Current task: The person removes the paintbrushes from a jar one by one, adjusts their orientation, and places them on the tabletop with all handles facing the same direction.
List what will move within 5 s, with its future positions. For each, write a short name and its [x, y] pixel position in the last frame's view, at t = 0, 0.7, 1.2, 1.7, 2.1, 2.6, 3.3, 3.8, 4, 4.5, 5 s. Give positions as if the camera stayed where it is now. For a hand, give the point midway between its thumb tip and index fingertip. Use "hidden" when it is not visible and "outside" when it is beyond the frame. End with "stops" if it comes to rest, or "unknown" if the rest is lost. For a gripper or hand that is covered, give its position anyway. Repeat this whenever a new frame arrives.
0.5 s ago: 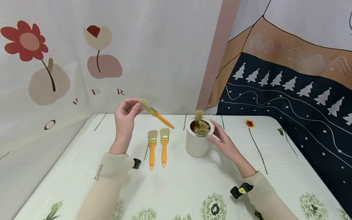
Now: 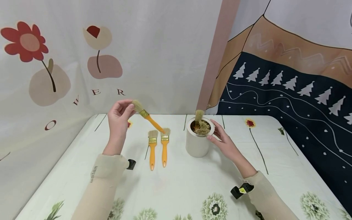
narrow orange-handled paintbrush: [149, 118] [142, 126] [137, 135] [139, 145] [141, 147] [142, 149] stops
left hand: [128, 103] [122, 107] [125, 114] [130, 123] [134, 127] [135, 132] [134, 133] [132, 130] [133, 129] [134, 127] [140, 123]

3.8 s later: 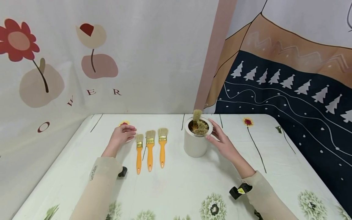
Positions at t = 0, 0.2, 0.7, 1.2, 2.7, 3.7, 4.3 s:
left hand: [129, 130] [129, 129] [131, 127] [137, 124] [177, 126] [194, 132] [193, 134]

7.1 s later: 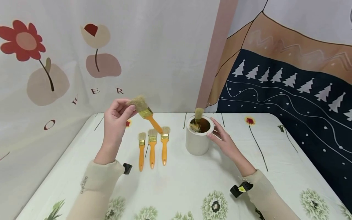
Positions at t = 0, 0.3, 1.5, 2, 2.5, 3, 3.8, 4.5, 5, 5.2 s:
wide orange-handled paintbrush: [149, 117] [140, 119] [128, 136] [128, 145] [130, 147] stops
left hand: [128, 104] [121, 106] [115, 119] [118, 128] [119, 133] [117, 134] [119, 129] [129, 122] [140, 119] [145, 118]

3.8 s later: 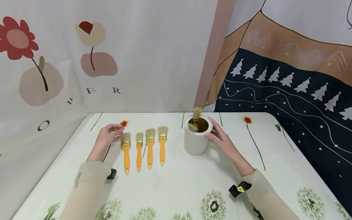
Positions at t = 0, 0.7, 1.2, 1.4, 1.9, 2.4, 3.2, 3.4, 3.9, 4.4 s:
slim orange-handled paintbrush: [193, 126] [193, 126] [193, 126] [193, 126] [193, 126] [193, 126] [194, 128] [195, 128] [193, 126] [180, 118]
left hand: [116, 129] [127, 122] [137, 119] [143, 118] [159, 116] [175, 119] [187, 130] [187, 130] [183, 120] [158, 105]

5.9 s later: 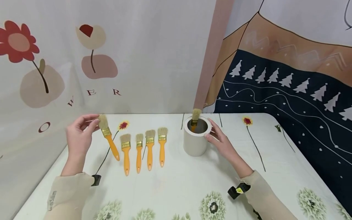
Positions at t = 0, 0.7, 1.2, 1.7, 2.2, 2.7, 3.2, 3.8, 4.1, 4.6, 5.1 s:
slim orange-handled paintbrush: [109, 138] [112, 152] [114, 157] stops
left hand: [93, 118] [102, 130] [104, 138] [104, 142] [103, 136] [114, 128] [127, 120] [145, 113] [156, 112] [173, 113] [184, 112]

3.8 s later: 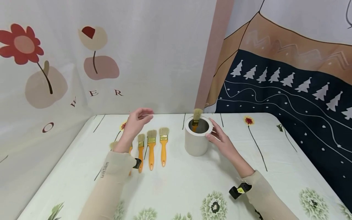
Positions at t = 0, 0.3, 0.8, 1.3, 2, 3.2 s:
left hand: [147, 114] [157, 112] [174, 113] [186, 112] [196, 117] [194, 114]

